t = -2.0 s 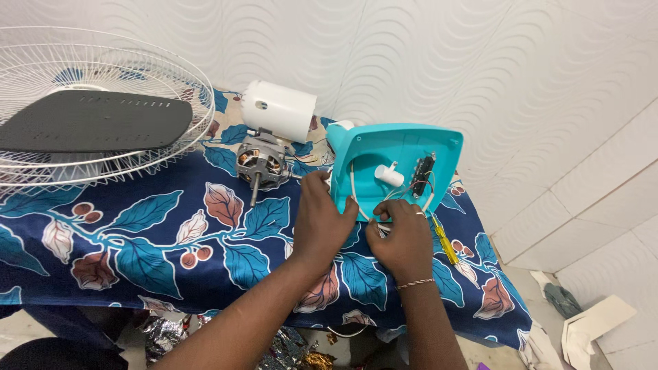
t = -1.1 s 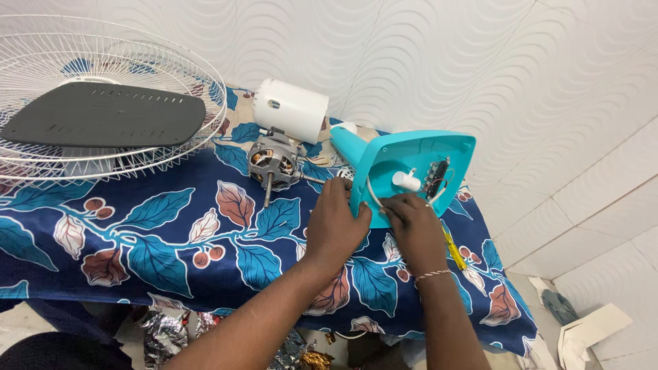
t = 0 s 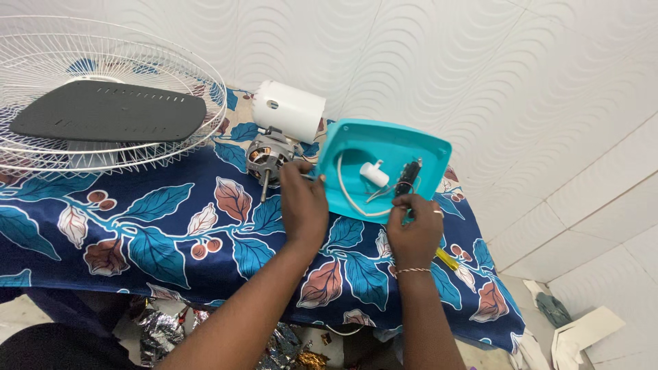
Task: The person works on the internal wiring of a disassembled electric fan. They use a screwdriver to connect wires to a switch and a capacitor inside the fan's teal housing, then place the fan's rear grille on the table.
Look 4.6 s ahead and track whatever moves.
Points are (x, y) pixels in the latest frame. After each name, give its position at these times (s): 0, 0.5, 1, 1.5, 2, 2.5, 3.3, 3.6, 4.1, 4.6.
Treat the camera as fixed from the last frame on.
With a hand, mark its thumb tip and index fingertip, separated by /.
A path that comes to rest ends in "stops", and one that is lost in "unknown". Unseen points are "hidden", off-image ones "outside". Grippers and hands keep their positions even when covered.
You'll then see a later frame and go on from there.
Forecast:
thin electrical wires: (377, 193) (377, 193) (377, 193) (360, 207) (359, 212) (365, 210) (365, 209) (371, 210) (374, 207) (367, 204)
left hand: (321, 177)/(307, 165) (345, 194)/(336, 167) (355, 202)/(349, 193) (354, 201)/(347, 197) (366, 202)/(359, 198) (365, 203)/(359, 198) (362, 202)/(363, 188) (363, 202)/(371, 191) (364, 204)/(359, 200) (357, 194)/(355, 199)
right hand: (401, 205)/(397, 203) (381, 204)/(383, 201) (383, 205)/(383, 201) (376, 207)/(377, 202) (370, 204)/(371, 195) stops

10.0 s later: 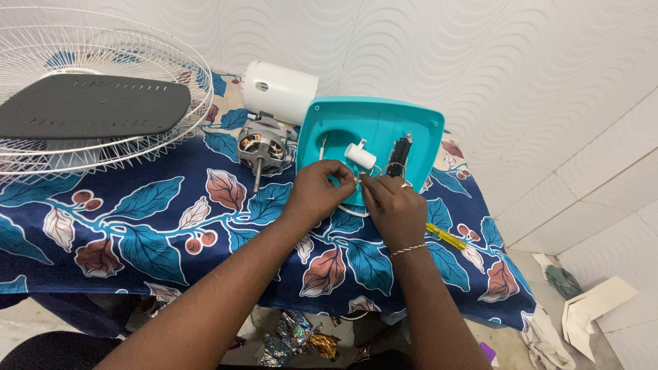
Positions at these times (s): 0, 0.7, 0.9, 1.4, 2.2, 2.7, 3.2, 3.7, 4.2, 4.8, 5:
black slotted cover plate: (94, 106) (94, 106) (94, 106) (94, 106) (94, 106) (94, 106) (100, 109) (83, 106) (57, 51) (119, 63) (153, 137)
white power cord: (357, 214) (357, 214) (357, 214) (357, 214) (357, 214) (357, 214) (357, 214) (357, 214) (357, 214) (343, 217) (351, 219)
left hand: (353, 184)/(349, 179) (347, 188)/(342, 188) (344, 184)/(338, 181) (287, 213)/(283, 207) (232, 171)/(226, 172) (192, 168)/(190, 161) (142, 149)/(122, 116) (156, 140)/(150, 139) outside/(11, 12) outside (20, 27)/(42, 50)
right hand: (361, 187)/(363, 177) (358, 190)/(359, 175) (374, 192)/(372, 176) (439, 182)/(440, 175) (358, 178)/(356, 170) (287, 204)/(287, 198) (289, 210)/(293, 207) (286, 208)/(289, 204) (364, 187)/(358, 184) (350, 216)/(361, 202) (350, 222)/(356, 206)

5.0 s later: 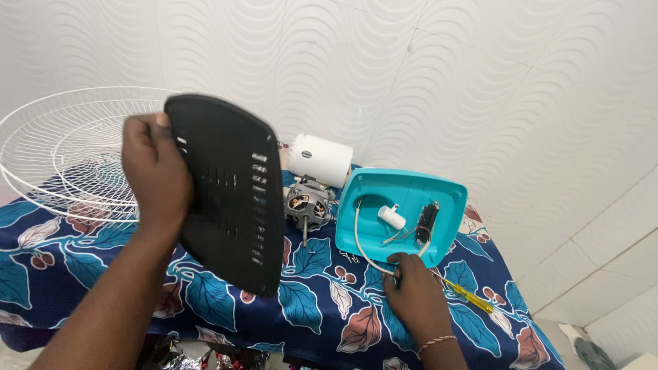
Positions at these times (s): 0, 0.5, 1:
black slotted cover plate: (226, 193) (251, 217) (270, 216)
white power cord: (388, 271) (380, 252) (373, 248)
left hand: (160, 117)/(166, 130) (196, 145)/(203, 155) (219, 148)/(224, 156)
right hand: (386, 274)/(392, 259) (380, 257)/(384, 253) (374, 252)/(380, 249)

